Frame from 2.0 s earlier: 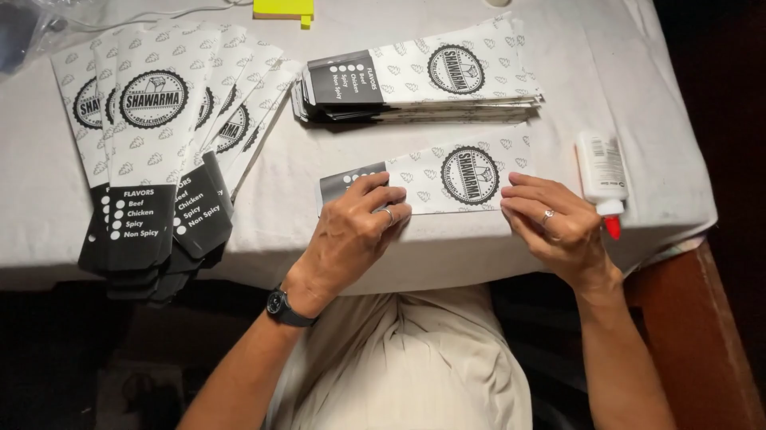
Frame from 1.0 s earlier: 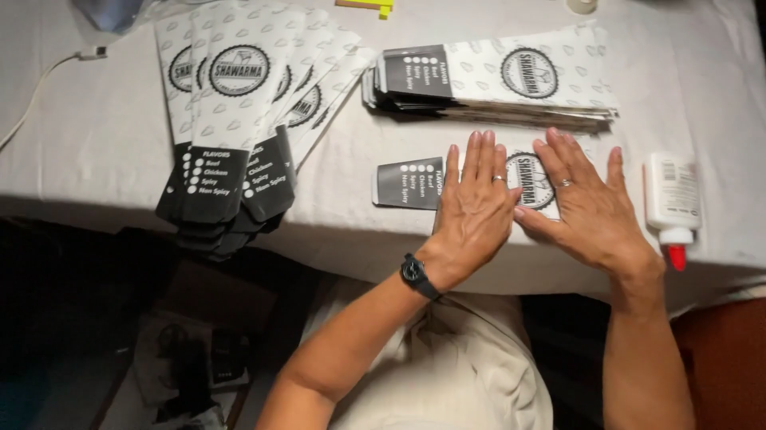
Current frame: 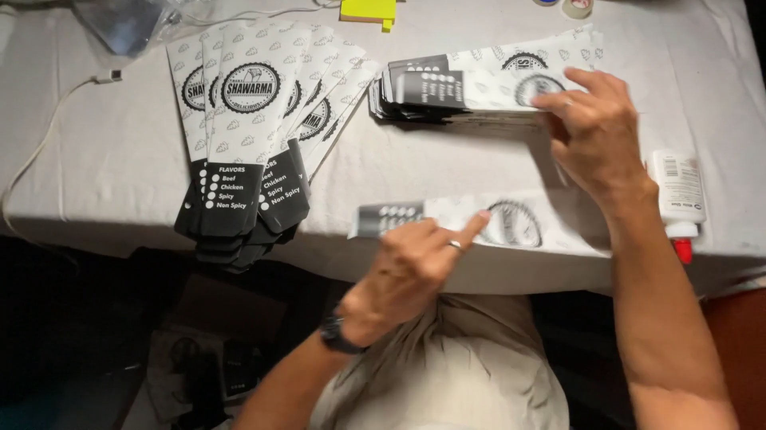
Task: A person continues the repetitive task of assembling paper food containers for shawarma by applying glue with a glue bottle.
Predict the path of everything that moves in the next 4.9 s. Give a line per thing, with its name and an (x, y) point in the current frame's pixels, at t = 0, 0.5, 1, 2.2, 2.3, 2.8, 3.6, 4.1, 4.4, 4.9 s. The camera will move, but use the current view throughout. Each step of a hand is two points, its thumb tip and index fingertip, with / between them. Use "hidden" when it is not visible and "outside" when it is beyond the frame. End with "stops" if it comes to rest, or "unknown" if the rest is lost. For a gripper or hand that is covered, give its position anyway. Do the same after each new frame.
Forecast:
white glue bottle with red tip: (677, 195) (672, 189) (744, 206) (695, 221) (658, 217) (472, 200) (689, 190) stops
black and white shawarma paper sleeve: (473, 222) (248, 128) (265, 130) stops
black and white shawarma paper sleeve: (505, 92) (503, 175) (499, 177) (501, 181) (503, 179) (511, 162) (500, 186) stops
left hand: (446, 231)/(480, 212) (223, 147)/(195, 110) (458, 202)/(462, 189) (452, 172)/(447, 174) (454, 171)/(448, 174) (454, 162)/(449, 167) (454, 215)/(458, 215) (454, 213)/(462, 211) (459, 222)/(459, 216) (507, 198)/(492, 188)
right hand: (538, 117)/(536, 100) (659, 187)/(719, 166) (759, 203)/outside (685, 218)/(734, 217) (647, 219)/(691, 214) (471, 209)/(497, 189) (665, 176)/(683, 171) (584, 217)/(582, 221) (580, 206)/(584, 210) (534, 218)/(552, 148)

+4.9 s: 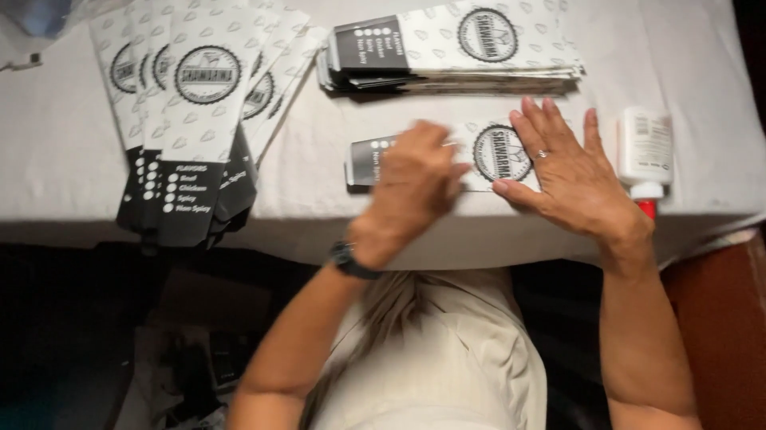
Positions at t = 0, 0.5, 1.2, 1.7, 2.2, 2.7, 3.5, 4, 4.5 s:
white glue bottle with red tip: (646, 153) (646, 153) (646, 153) (646, 153) (646, 153) (644, 152) (634, 168) (636, 158) (661, 159)
black and white shawarma paper sleeve: (469, 158) (467, 156) (462, 157) (464, 159) (332, 133) (213, 121) (207, 126) stops
black and white shawarma paper sleeve: (449, 38) (449, 38) (449, 38) (449, 38) (468, 43) (473, 146) (463, 152) stops
left hand: (468, 168)/(451, 158) (419, 177)/(368, 124) (411, 185)/(362, 125) (433, 193)/(438, 144) (281, 150)/(255, 129) (239, 127)/(240, 111) (405, 158)/(402, 153) (402, 147)/(393, 151) (401, 149)/(397, 152)
right hand: (496, 186)/(513, 111) (489, 182)/(553, 98) (474, 245)/(488, 145) (551, 178)/(569, 169) (504, 74)/(486, 68) (647, 141)/(673, 124) (627, 178)/(679, 169) (637, 164)/(673, 165) (661, 163)/(701, 167)

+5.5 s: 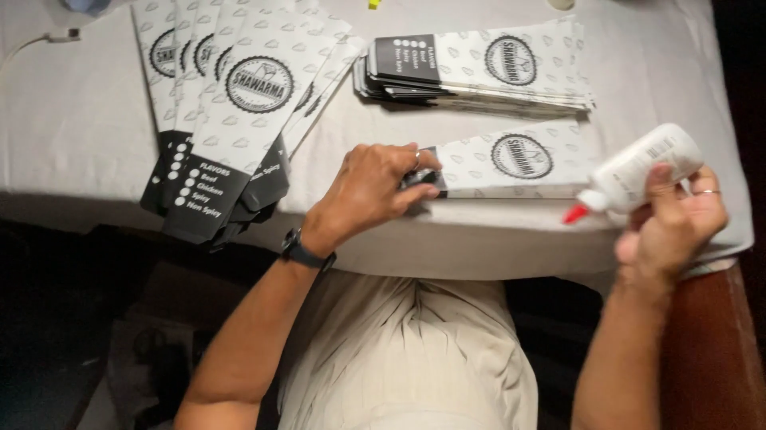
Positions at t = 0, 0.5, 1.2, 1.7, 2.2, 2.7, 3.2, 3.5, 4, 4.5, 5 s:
white glue bottle with red tip: (640, 171) (655, 193) (655, 193) (655, 193) (655, 193) (655, 193) (655, 193) (655, 193) (655, 193) (655, 193) (648, 206)
black and white shawarma paper sleeve: (487, 161) (477, 165) (473, 162) (475, 162) (473, 163) (473, 161) (468, 161) (473, 163) (442, 203) (244, 110) (240, 102)
black and white shawarma paper sleeve: (476, 59) (476, 59) (476, 59) (476, 59) (476, 59) (476, 59) (476, 59) (476, 59) (475, 59) (483, 160) (480, 160)
left hand: (432, 192)/(438, 166) (433, 192)/(426, 188) (416, 172)/(424, 182) (439, 187)/(445, 187) (442, 208)/(440, 192) (471, 176)/(453, 139) (414, 179)/(389, 134) (394, 188)/(393, 126) (440, 216)/(451, 173) (230, 88)/(221, 60) (445, 181)/(446, 163)
right hand: (657, 161)/(677, 158) (555, 210)/(559, 194) (546, 198)/(547, 196) (548, 200)/(549, 197) (488, 188)/(497, 127) (486, 195)/(497, 127) (473, 228)/(519, 141) (551, 241)/(592, 187) (498, 106)/(502, 66) (555, 184)/(561, 157) (635, 200)/(671, 192)

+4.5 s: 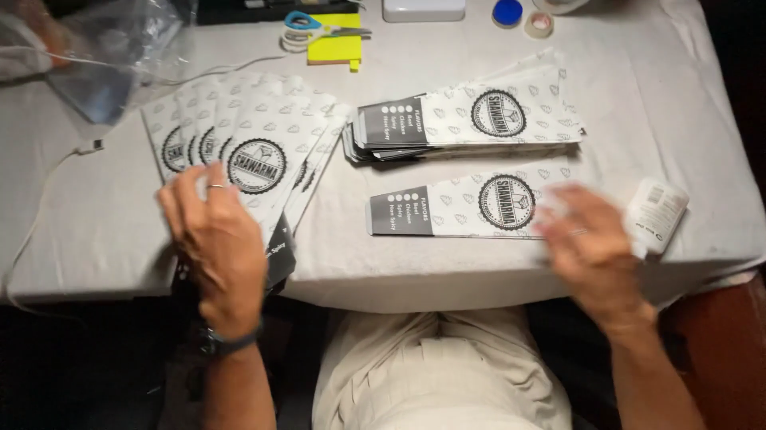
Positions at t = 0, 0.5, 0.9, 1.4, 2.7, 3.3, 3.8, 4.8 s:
white glue bottle with red tip: (655, 217) (647, 226) (656, 232) (662, 238) (684, 240) (663, 214) (645, 207) (645, 207)
left hand: (228, 184)/(216, 163) (436, 235)/(435, 218) (419, 191)/(410, 192) (416, 188)/(406, 196) (413, 185)/(406, 198) (427, 239)/(429, 222) (425, 233)/(424, 227) (429, 246)/(427, 230)
right hand: (544, 225)/(548, 196) (633, 223)/(671, 209) (661, 243)/(706, 227) (662, 239)/(708, 240) (692, 248)/(725, 258) (684, 191)/(703, 183) (530, 234)/(525, 225) (483, 224)/(481, 177)

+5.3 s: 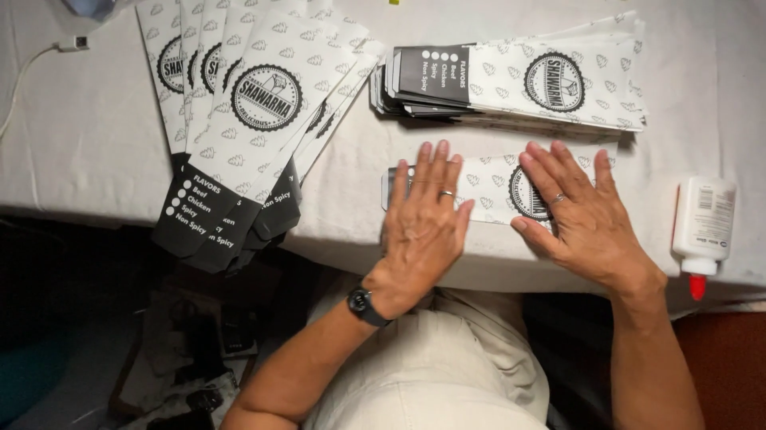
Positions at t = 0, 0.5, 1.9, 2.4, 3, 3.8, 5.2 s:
white glue bottle with red tip: (704, 226) (704, 226) (704, 224) (659, 240) (688, 251) (574, 211) (700, 218)
black and white shawarma paper sleeve: (498, 190) (490, 186) (260, 123) stops
black and white shawarma paper sleeve: (513, 79) (513, 79) (505, 191) (503, 195) (501, 191) (495, 187) (497, 193)
left hand: (473, 205)/(458, 153) (448, 212)/(412, 154) (450, 217)/(454, 193) (442, 175)/(434, 174) (438, 169)/(432, 171) (444, 192)/(443, 187) (441, 219)/(438, 217)
right hand: (515, 223)/(522, 154) (490, 291)/(525, 190) (693, 224)/(721, 210) (652, 250)/(711, 245) (677, 251)/(725, 262) (591, 215)/(622, 202) (555, 211)/(551, 207)

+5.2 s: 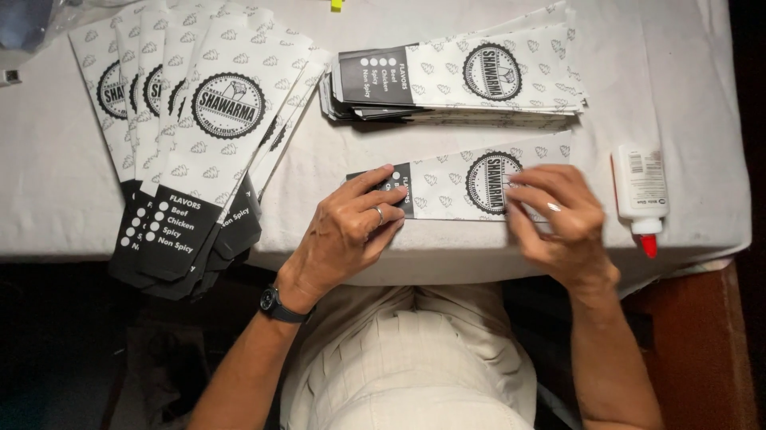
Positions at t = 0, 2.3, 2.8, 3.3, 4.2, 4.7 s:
black and white shawarma paper sleeve: (456, 186) hidden hidden (511, 106) (506, 185) (247, 51)
black and white shawarma paper sleeve: (452, 74) (452, 74) (452, 74) (452, 74) (498, 39) (507, 127)
left hand: (404, 218)/(400, 217) (337, 303)/(322, 292) (355, 308)/(363, 290) (337, 320)/(336, 323) (487, 215)/(460, 220) (199, 69)/(209, 103)

